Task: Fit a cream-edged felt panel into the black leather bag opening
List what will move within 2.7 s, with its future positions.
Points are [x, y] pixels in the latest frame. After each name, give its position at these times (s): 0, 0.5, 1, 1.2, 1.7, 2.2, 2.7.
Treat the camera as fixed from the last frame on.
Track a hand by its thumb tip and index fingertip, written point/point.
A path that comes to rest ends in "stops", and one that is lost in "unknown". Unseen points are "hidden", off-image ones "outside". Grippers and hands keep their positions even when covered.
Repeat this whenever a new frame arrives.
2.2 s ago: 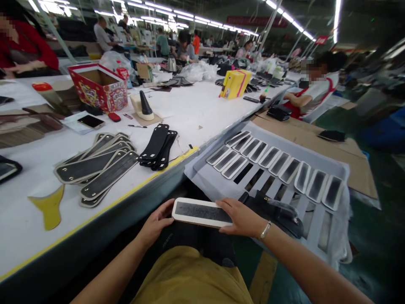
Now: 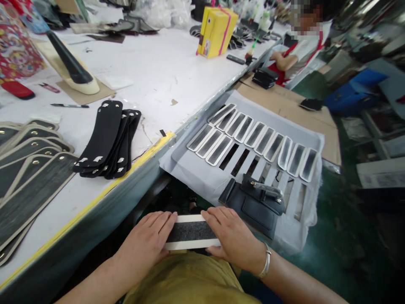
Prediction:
cream-edged felt panel: [191, 231] [201, 233] [201, 236] [202, 236] [205, 243] [199, 255] [190, 256]
right hand: [210, 251]/[202, 214] [241, 254]/[236, 210] [239, 255]/[233, 217] [238, 260]/[234, 217] [213, 290]/[204, 271] [198, 286]/[183, 265] [213, 273]/[201, 260]

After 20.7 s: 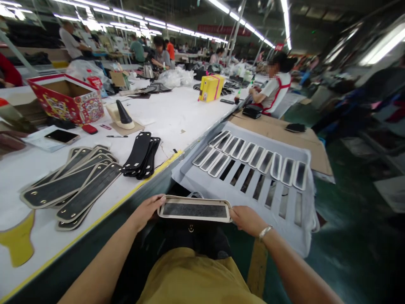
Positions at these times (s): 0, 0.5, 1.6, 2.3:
cream-edged felt panel: [195, 210] [195, 232] [199, 228] [194, 225]
black leather bag: [194, 221] [193, 246] [198, 238] [194, 233]
left hand: [163, 198]/[166, 196] [164, 227]/[170, 213] [169, 211]/[171, 215] [170, 210]/[172, 210]
right hand: [231, 211]/[236, 224] [238, 241]/[242, 252] [236, 230]/[240, 241] [214, 227]/[210, 225]

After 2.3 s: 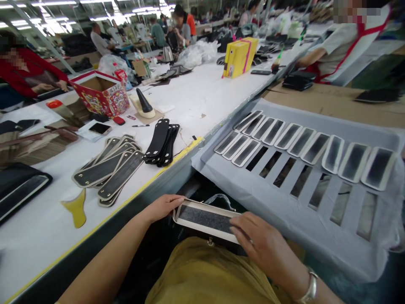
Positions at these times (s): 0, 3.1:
left hand: [184, 201]/[188, 200] [178, 204]/[180, 199]
right hand: [233, 228]/[229, 224] [258, 228]/[263, 226]

